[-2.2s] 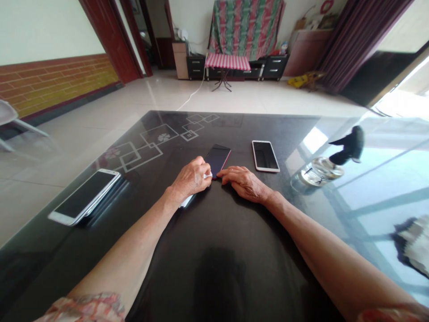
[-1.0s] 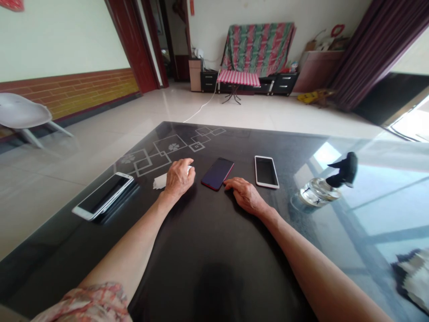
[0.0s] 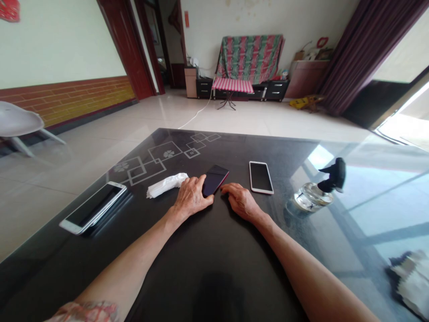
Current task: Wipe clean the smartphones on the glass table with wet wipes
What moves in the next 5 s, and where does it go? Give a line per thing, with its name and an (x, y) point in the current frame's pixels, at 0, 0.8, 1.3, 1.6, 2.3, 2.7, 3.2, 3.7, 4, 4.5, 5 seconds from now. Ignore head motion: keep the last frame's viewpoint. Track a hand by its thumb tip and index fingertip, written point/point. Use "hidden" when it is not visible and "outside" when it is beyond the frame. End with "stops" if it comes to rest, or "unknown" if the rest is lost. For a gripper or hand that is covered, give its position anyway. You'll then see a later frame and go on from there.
dark blue smartphone with red edge: (213, 181) (215, 198) (217, 194) (216, 191) (217, 187) (217, 186) (218, 187) (218, 187) (223, 180) (261, 169) (263, 171)
left hand: (209, 194)/(204, 176) (193, 189)/(204, 175) (204, 191)/(205, 177) (203, 192)/(205, 180) (205, 193)/(206, 181) (204, 193)/(206, 181) (203, 192)/(204, 179) (206, 188)/(204, 180) (213, 180)/(211, 172) (248, 170)/(248, 164) (251, 172)/(253, 165)
right hand: (233, 195)/(222, 195) (231, 186)/(226, 182) (231, 186)/(225, 186) (232, 185)/(226, 184) (230, 188)/(227, 181) (226, 189)/(228, 184) (228, 193)/(228, 186) (228, 194)/(227, 187) (234, 189)/(234, 183) (275, 177)/(270, 172) (276, 180)/(269, 177)

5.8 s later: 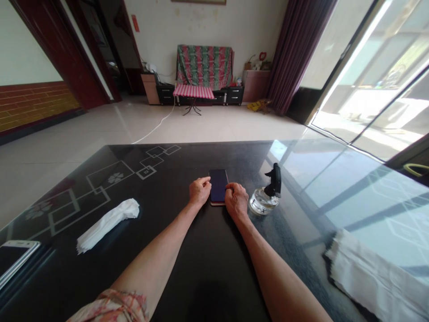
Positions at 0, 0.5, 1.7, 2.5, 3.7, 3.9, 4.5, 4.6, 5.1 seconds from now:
white wet wipe: (108, 224) (108, 224) (108, 224) (108, 224) (108, 224) (108, 224) (108, 224) (114, 216) (124, 199)
white smartphone: (11, 259) (11, 259) outside outside (162, 230) (163, 232) stops
left hand: (209, 183)/(212, 178) (207, 181)/(211, 176) outside outside (169, 261)/(151, 229) (163, 265)/(151, 233) (140, 238)/(138, 227) (125, 222)/(127, 215) (121, 209)/(129, 199)
right hand: (231, 190)/(225, 188) (231, 188)/(228, 185) (76, 259)/(56, 256) (41, 250)/(28, 238) (185, 216)/(176, 204) (186, 215)/(178, 202) stops

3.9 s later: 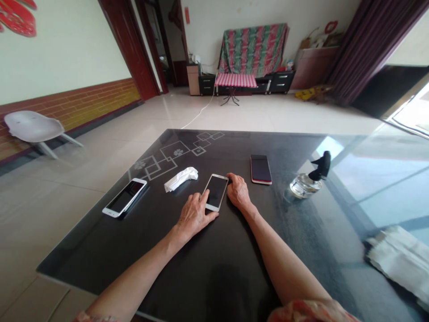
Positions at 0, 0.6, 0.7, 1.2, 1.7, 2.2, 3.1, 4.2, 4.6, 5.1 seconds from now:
white wet wipe: (181, 179) (181, 179) (184, 175) (188, 166) (212, 185) (212, 184) (212, 184) (213, 182) (209, 184) (212, 195)
left hand: (216, 212)/(209, 190) (203, 190)/(200, 184) (193, 179)/(193, 175) (189, 171)/(192, 166) (208, 184)/(217, 186) (208, 183)/(219, 184) (209, 183)/(218, 185) (212, 180)/(219, 184) (208, 183)/(215, 187) (212, 191)/(219, 196)

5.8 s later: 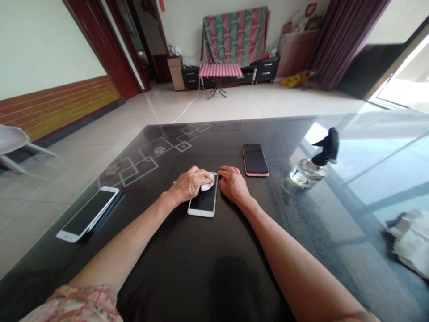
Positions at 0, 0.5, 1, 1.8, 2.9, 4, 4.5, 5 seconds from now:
white wet wipe: (205, 182) (205, 184) (207, 183) (208, 184) (203, 208) (195, 209) (193, 206) (189, 195)
left hand: (202, 180)/(212, 184) (202, 181)/(212, 185) (206, 179)/(214, 183) (208, 179)/(216, 184) (200, 203)/(211, 207) (193, 205)/(203, 210) (193, 203)/(202, 208) (188, 192)/(197, 197)

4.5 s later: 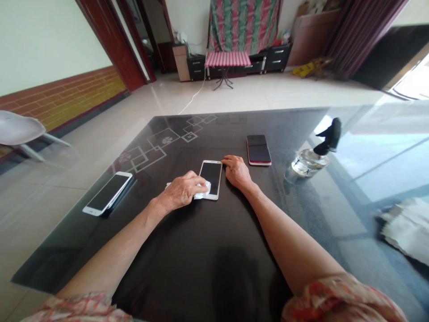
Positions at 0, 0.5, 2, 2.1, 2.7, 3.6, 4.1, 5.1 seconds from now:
white wet wipe: (199, 191) (195, 181) (201, 169) (203, 167) (211, 167) (208, 169) (208, 168) (212, 172)
left hand: (199, 187)/(207, 193) (195, 178)/(202, 183) (202, 167)/(208, 171) (202, 165)/(208, 169) (209, 165)/(215, 169) (207, 165)/(214, 171) (208, 166)/(214, 171) (212, 168)/(219, 175)

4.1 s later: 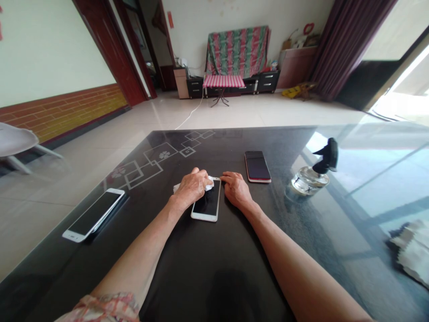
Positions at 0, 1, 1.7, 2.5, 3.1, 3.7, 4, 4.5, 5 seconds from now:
white wet wipe: (206, 185) (210, 190) (210, 197) (209, 200) (209, 213) (206, 218) (204, 218) (195, 214) (189, 213)
left hand: (206, 183)/(212, 188) (211, 186)/(217, 193) (212, 193)/(218, 200) (210, 198)/(217, 204) (208, 207)/(217, 215) (206, 212)/(211, 224) (204, 213)/(209, 224) (194, 209)/(201, 221) (187, 208)/(196, 220)

